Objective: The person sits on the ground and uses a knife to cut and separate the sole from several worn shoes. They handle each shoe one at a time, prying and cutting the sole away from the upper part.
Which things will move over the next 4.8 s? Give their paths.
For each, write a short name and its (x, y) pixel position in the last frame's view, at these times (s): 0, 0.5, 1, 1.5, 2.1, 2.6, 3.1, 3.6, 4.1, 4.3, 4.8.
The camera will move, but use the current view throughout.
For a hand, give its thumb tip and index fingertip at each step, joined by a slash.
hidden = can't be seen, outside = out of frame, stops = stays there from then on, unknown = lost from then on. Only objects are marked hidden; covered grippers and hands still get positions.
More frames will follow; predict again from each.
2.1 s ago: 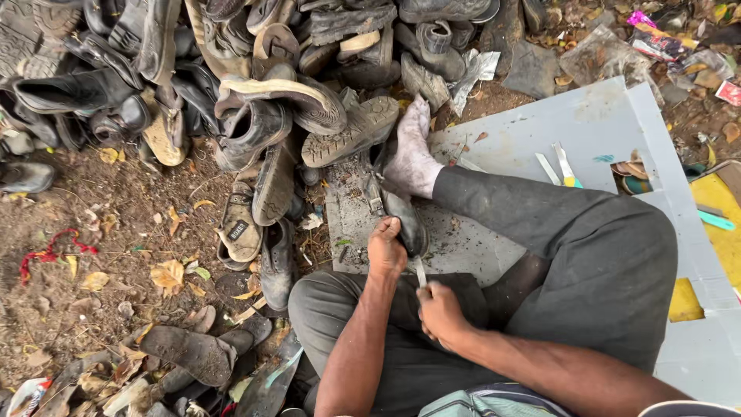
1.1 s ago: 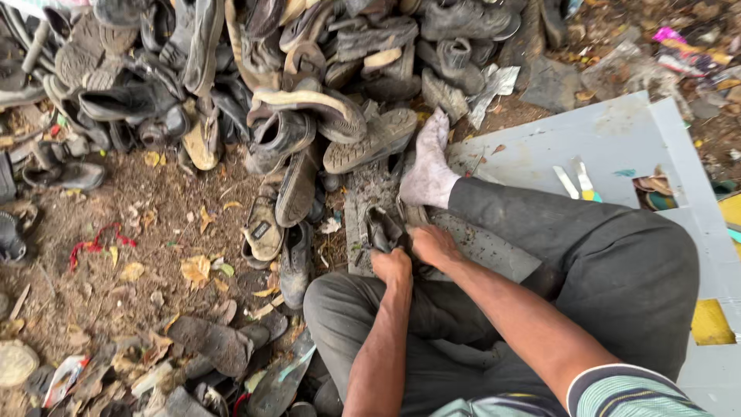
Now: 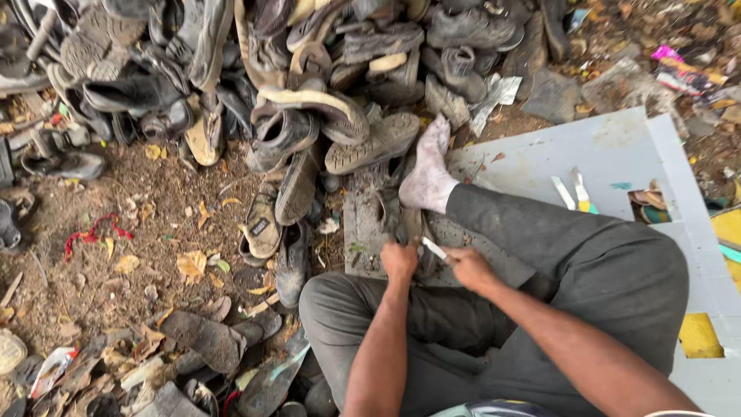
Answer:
knife with red handle: (437, 250) (456, 245) (463, 242) (469, 227) (469, 220) (470, 222) (455, 244) (409, 235) (427, 247) (425, 246) (440, 261)
worn black shoe: (388, 215) (265, 274) hidden hidden hidden hidden hidden hidden hidden hidden hidden
detached grey-brown sole: (413, 226) (413, 226) (426, 233) (112, 245) hidden hidden hidden hidden hidden hidden hidden
dusty dark shoe with brown sole: (298, 186) (298, 186) (298, 186) (298, 186) (361, 196) (411, 236) (419, 221) (418, 218) (418, 220) (419, 220) (437, 223)
left hand: (410, 241)/(388, 242) (283, 290)/(281, 295) (418, 247)/(412, 256) (208, 274)/(204, 266) (392, 216)/(374, 207) (379, 253)/(375, 248) (411, 250)/(410, 245) (410, 247)/(410, 245) (408, 239)/(406, 234) (408, 237)/(404, 232) (434, 244)/(428, 241)
right hand: (446, 256)/(440, 246) (467, 260)/(466, 247) (467, 257)/(470, 242) (470, 243)/(470, 232) (473, 239)/(475, 226) (474, 240)/(474, 226) (471, 257)/(466, 246) (436, 251)/(433, 246) (442, 264)/(433, 246) (438, 261)/(434, 252) (441, 264)/(438, 271)

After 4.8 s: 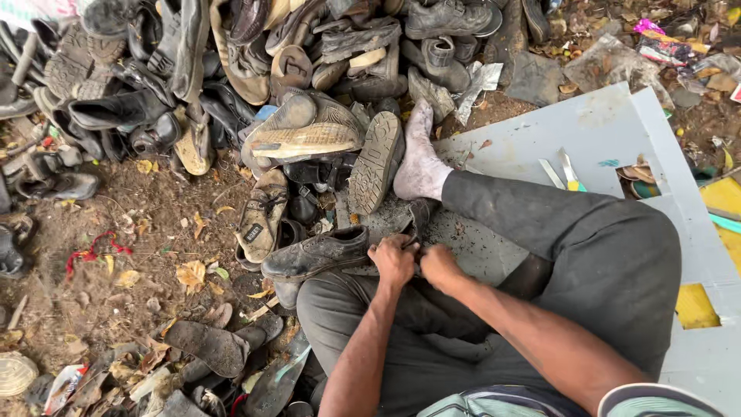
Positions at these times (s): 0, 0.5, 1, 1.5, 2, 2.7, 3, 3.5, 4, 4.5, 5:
knife with red handle: (422, 259) (438, 272) (437, 278) (433, 262) (436, 252) (440, 241) (431, 225) (416, 256) (429, 234) (443, 211) (434, 224)
dusty dark shoe with brown sole: (413, 222) (428, 224) (440, 228) (446, 225) (418, 236) (388, 222) (385, 218) (386, 211) (423, 211) (409, 191) (406, 194)
left hand: (415, 243)/(409, 240) (440, 235)/(437, 235) (437, 226)/(436, 228) (432, 234)/(442, 223) (441, 256)/(439, 253) (426, 211)/(421, 209) (414, 197)/(410, 199) (418, 204)/(413, 205) (435, 206)/(433, 203) (425, 198)/(419, 197) (419, 201)/(414, 200)
right hand: (424, 262)/(421, 269) (445, 284)/(444, 284) (438, 286)/(433, 288) (431, 269)/(425, 272) (459, 268)/(455, 266) (441, 247)/(443, 250) (433, 229)/(432, 227) (434, 265)/(429, 265) (455, 234)/(455, 233) (447, 218)/(450, 221) (440, 233)/(440, 234)

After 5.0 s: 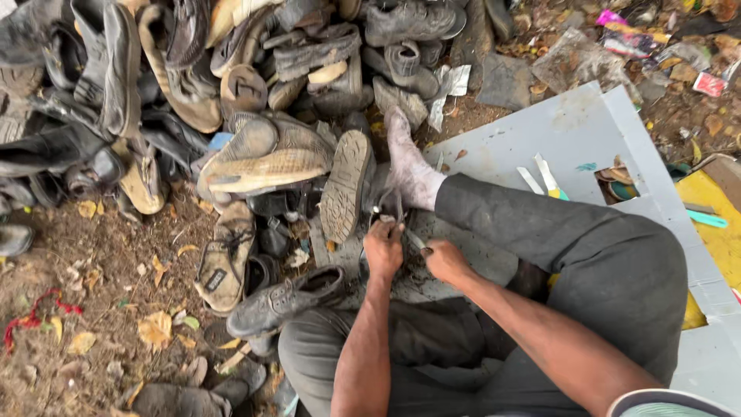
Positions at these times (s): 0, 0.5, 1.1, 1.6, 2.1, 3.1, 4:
knife with red handle: (418, 243) (410, 273) (399, 314) hidden hidden (429, 284) (431, 241)
dusty dark shoe with brown sole: (386, 222) (382, 226) (377, 237) (398, 231) (418, 223) (376, 228) (377, 243)
left hand: (400, 224)/(395, 223) (386, 224)/(385, 226) (372, 219)/(376, 219) (418, 267)/(383, 248) (430, 253)/(426, 264) (374, 268)/(376, 265) (400, 256)/(382, 251)
right hand: (425, 252)/(425, 252) (416, 276)/(415, 275) (407, 322)/(401, 327) (403, 318)/(404, 320) (447, 294)/(448, 305) (433, 307)/(432, 305) (442, 250)/(439, 248)

